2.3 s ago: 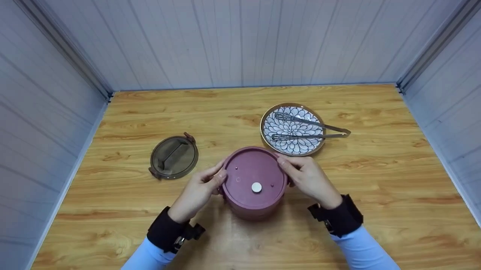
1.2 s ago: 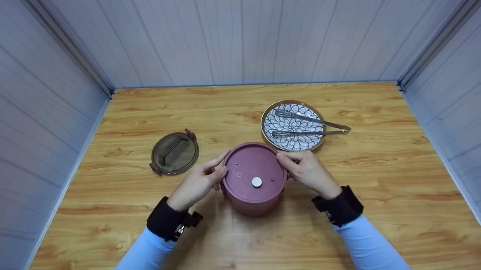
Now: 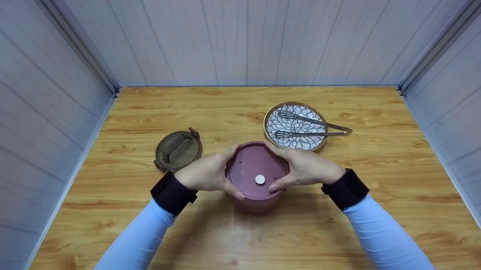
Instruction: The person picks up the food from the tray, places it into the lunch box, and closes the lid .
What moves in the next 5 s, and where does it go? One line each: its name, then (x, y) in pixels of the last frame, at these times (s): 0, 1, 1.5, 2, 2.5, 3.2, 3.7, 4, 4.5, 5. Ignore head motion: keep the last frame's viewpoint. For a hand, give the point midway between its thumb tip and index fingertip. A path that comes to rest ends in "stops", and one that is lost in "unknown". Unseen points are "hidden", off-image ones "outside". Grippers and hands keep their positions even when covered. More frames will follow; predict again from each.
left hand: (240, 167) (229, 175) (224, 177) (218, 180) (222, 182) (215, 165) (230, 161) (233, 162) stops
right hand: (264, 161) (284, 166) (288, 169) (289, 175) (286, 178) (288, 169) (281, 164) (282, 164) (284, 166) (285, 167)

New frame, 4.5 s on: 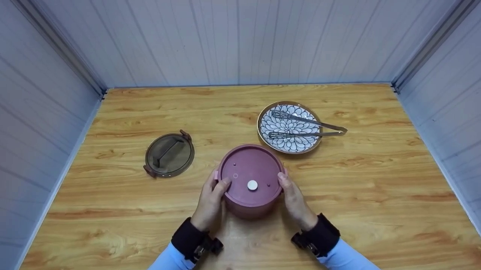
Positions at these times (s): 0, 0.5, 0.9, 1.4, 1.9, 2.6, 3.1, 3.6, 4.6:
smoky transparent lid with handle: (169, 155) (169, 155) (169, 155) (169, 155) (169, 155) (169, 155) (171, 154) (172, 154) (251, 171)
left hand: (227, 167) (228, 168) (228, 168) (228, 167) (226, 166) (213, 150) (169, 141) (165, 144) (245, 158)

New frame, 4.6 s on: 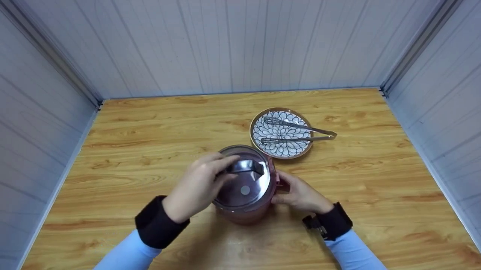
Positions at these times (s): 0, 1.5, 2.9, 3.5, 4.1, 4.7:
left hand: (235, 164) (246, 167) (246, 168) (217, 171) stops
right hand: (265, 182) (263, 185) (263, 185) (263, 185) (263, 185) (280, 173)

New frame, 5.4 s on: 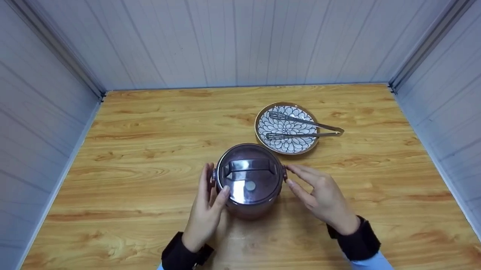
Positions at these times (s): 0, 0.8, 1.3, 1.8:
right hand: (284, 173) (269, 169) (277, 171) (274, 176)

